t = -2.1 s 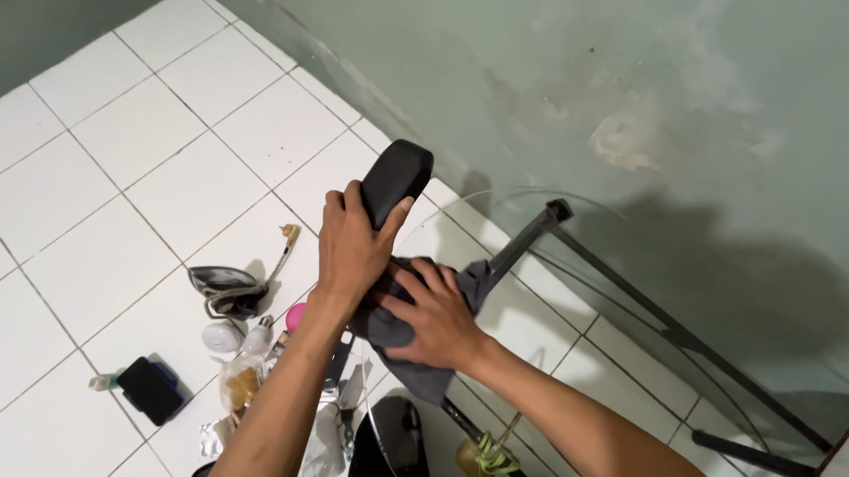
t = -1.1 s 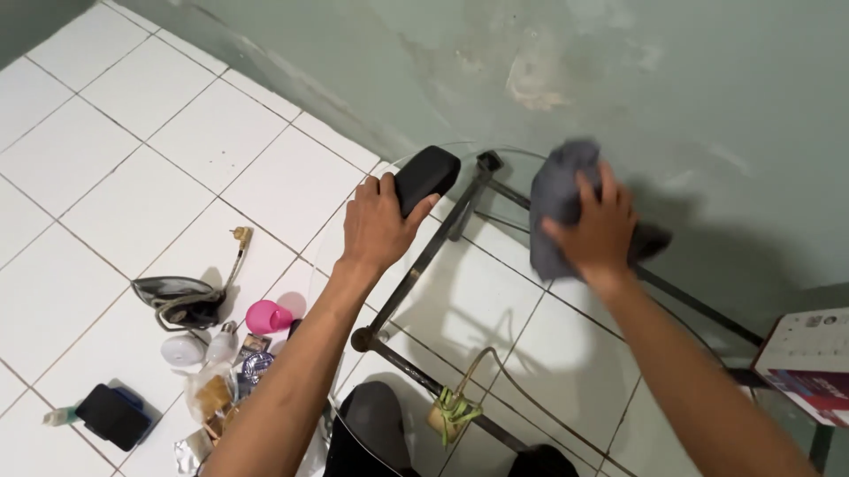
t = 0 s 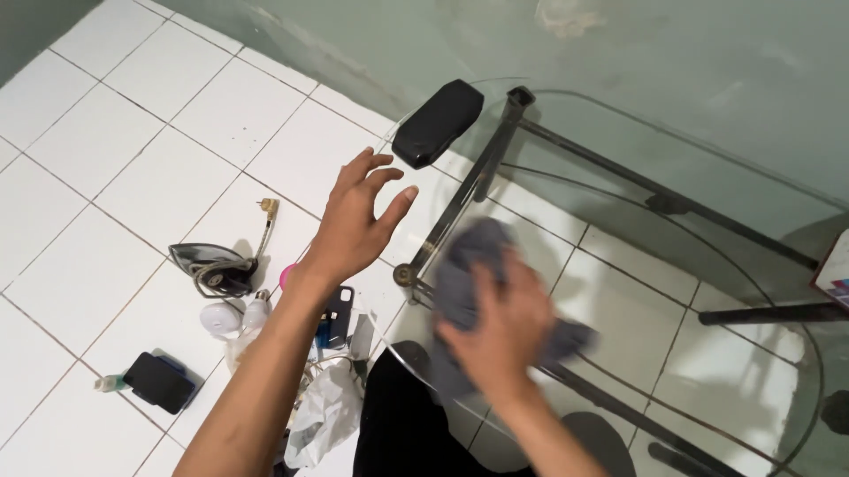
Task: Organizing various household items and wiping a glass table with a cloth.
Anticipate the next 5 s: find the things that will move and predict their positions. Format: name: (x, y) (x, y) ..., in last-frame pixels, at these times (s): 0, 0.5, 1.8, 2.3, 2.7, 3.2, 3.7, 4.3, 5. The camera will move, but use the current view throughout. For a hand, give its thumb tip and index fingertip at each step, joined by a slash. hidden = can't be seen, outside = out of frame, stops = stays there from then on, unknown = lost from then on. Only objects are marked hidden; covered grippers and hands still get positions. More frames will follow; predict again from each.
gray and black cloth: (488, 307) (516, 344) outside (801, 448) (739, 321) outside (755, 358) (739, 344) (718, 328)
left hand: (411, 196)/(397, 177) (517, 232)/(510, 210) (810, 374)/(797, 330) (638, 252)/(638, 216) (656, 259)/(650, 219) outside (665, 290)/(699, 283) (678, 367)/(732, 306) (709, 336)/(724, 274)
right hand: (439, 323)/(475, 262) (469, 359)/(512, 291) outside (737, 437)/(841, 384) (707, 313)/(789, 270) outside/(832, 249) outside (807, 312)/(819, 339) (676, 358)/(710, 297)

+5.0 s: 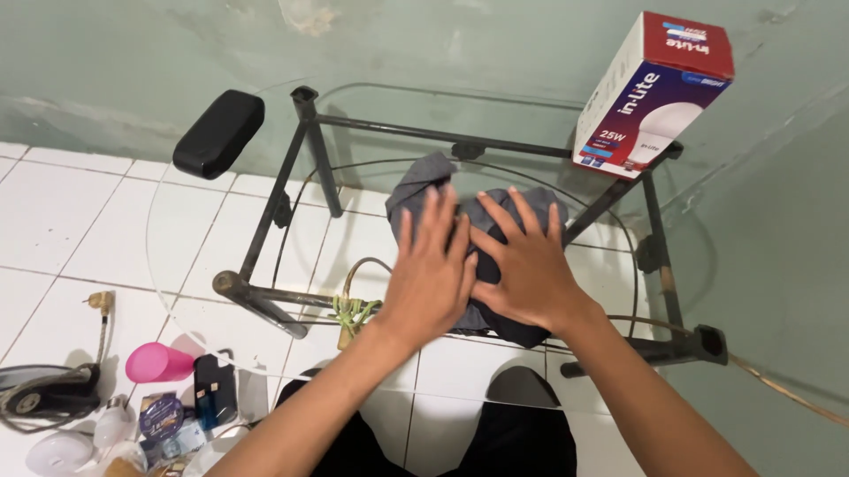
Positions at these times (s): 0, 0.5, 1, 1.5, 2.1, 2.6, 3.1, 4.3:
gray and black cloth: (478, 249) (456, 210) (417, 120) (376, 204) (425, 182) (455, 230) (555, 236) (612, 141)
In-Lite light bulb box: (650, 95) (650, 95) (650, 95) (650, 95) (650, 95) (650, 95) (594, 64) (512, 56)
left hand: (473, 258)/(454, 207) (456, 223)/(421, 175) (415, 120)/(384, 93) (368, 213)/(339, 174) (423, 190)/(393, 149) (471, 198)/(423, 132) (612, 112)/(546, 57) (603, 109)/(602, 80)
right hand: (469, 287)/(465, 229) (454, 263)/(454, 186) (414, 150)/(417, 93) (372, 249)/(376, 176) (412, 225)/(428, 159) (436, 281)/(462, 212) (525, 259)/(538, 195) (564, 138)/(568, 110)

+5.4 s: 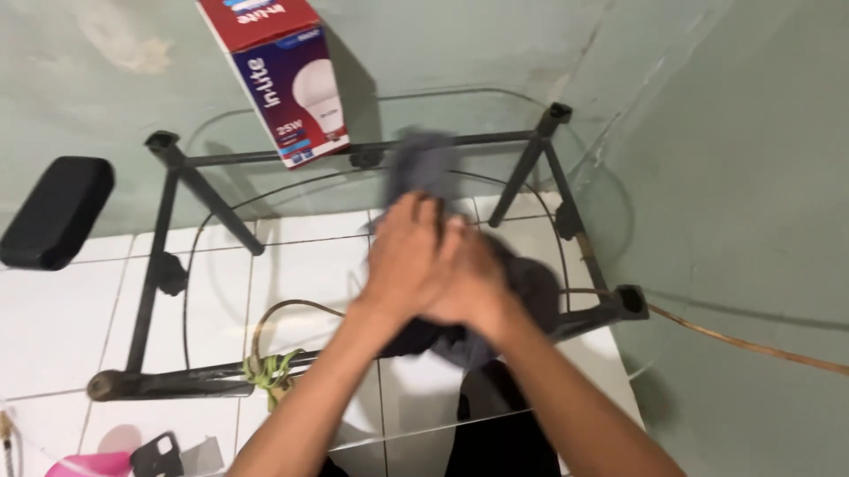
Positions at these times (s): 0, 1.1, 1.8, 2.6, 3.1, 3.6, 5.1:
gray and black cloth: (458, 272) (485, 289) (417, 368) (254, 422) (496, 335) (597, 265) (550, 126)
left hand: (455, 224)/(431, 211) (441, 292)/(428, 245) (384, 396)/(383, 323) (230, 445)/(229, 379) (472, 351)/(463, 292) (575, 273)/(579, 228) (524, 124)/(524, 90)
right hand: (403, 285)/(409, 231) (495, 315)/(501, 231) (407, 430)/(414, 327) outside/(232, 400) (495, 381)/(496, 304) (596, 292)/(624, 239) (538, 131)/(563, 88)

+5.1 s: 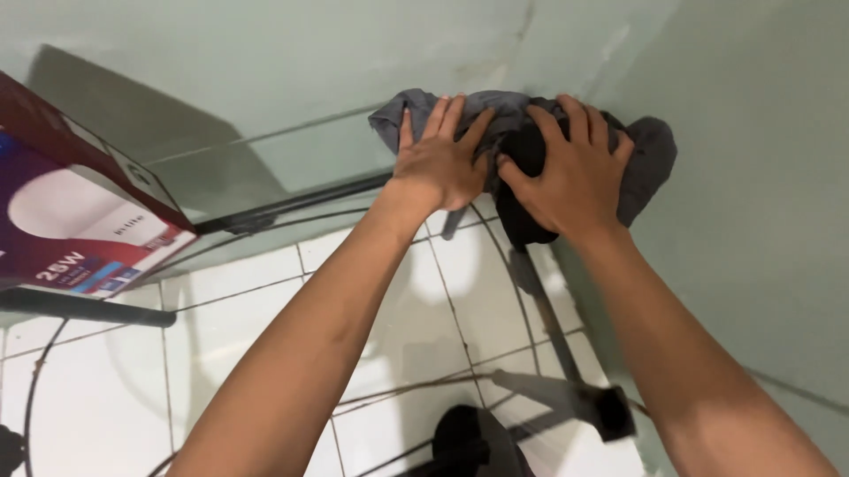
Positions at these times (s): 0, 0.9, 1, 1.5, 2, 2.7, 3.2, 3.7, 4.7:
gray and black cloth: (524, 156) (371, 253) (374, 307) outside (57, 440) outside outside outside outside
left hand: (492, 155)/(490, 110) (333, 272)/(310, 216) (337, 325)/(313, 264) outside/(242, 414) (32, 465)/outside outside outside outside outside
right hand: (509, 162)/(538, 109) (350, 280)/(355, 218) (352, 333)/(358, 269) outside/(281, 432) outside/(7, 408) outside outside outside outside

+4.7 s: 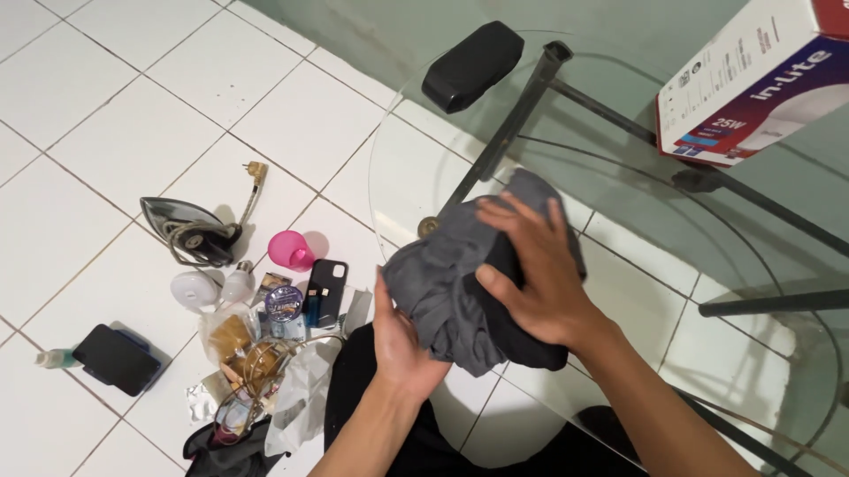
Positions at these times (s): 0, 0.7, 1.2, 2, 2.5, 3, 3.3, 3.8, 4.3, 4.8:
gray and black cloth: (478, 281) (517, 341) (501, 327) (481, 324) (472, 322) (491, 358) (402, 345) (378, 292) (366, 270) (365, 262)
left hand: (386, 269)/(449, 252) (471, 291)/(498, 287) (460, 306)/(490, 305) (385, 334)/(413, 334) (374, 367)/(406, 370) (361, 368)/(395, 370) (343, 343)/(380, 344) (343, 287)/(392, 287) (321, 170)/(380, 165) (341, 199)/(384, 194)
right hand: (479, 276)/(491, 210) (529, 384)/(579, 329) (532, 290)/(586, 262) (495, 243)/(525, 203) (480, 230)/(510, 187) (509, 292)/(548, 246) (419, 271)/(453, 222) (400, 254)/(431, 213) (386, 231)/(411, 187) (356, 185)/(381, 144)

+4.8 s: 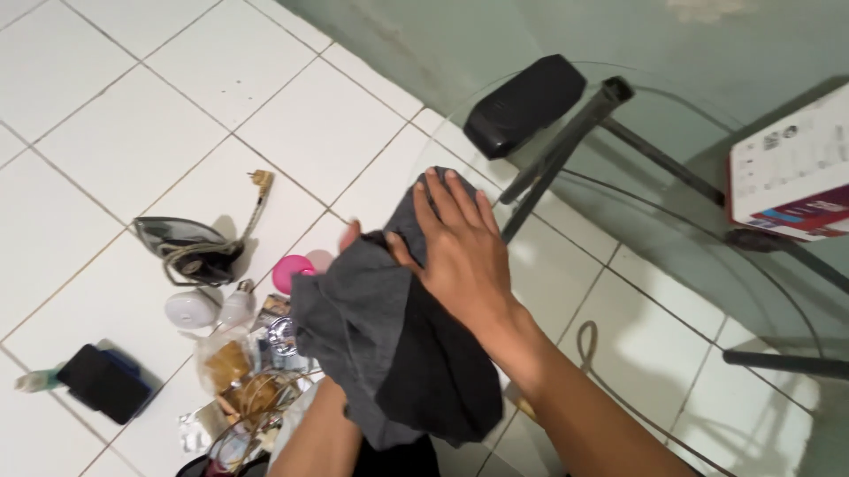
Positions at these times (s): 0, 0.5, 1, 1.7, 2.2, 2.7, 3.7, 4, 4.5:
gray and black cloth: (398, 318) (441, 349) (376, 224) (443, 162) (407, 248) (429, 384) (606, 408) (655, 407) (656, 385)
black portable speaker: (525, 106) (525, 106) (517, 83) (583, 69) (600, 62) stops
left hand: (373, 240)/(420, 234) (371, 233)/(421, 230) (399, 152)/(392, 102) (474, 98)/(486, 60) (403, 177)/(410, 142) (393, 280)/(423, 269) (602, 464)/(564, 408) (615, 341)/(613, 336) (659, 360)/(641, 283)
right hand: (396, 233)/(426, 184) (498, 278)/(522, 234) (389, 157)/(412, 116) (481, 109)/(506, 82) (419, 171)/(430, 129) (433, 303)/(438, 255) (659, 324)/(647, 281) (760, 423)/(766, 345) (619, 392)/(677, 331)

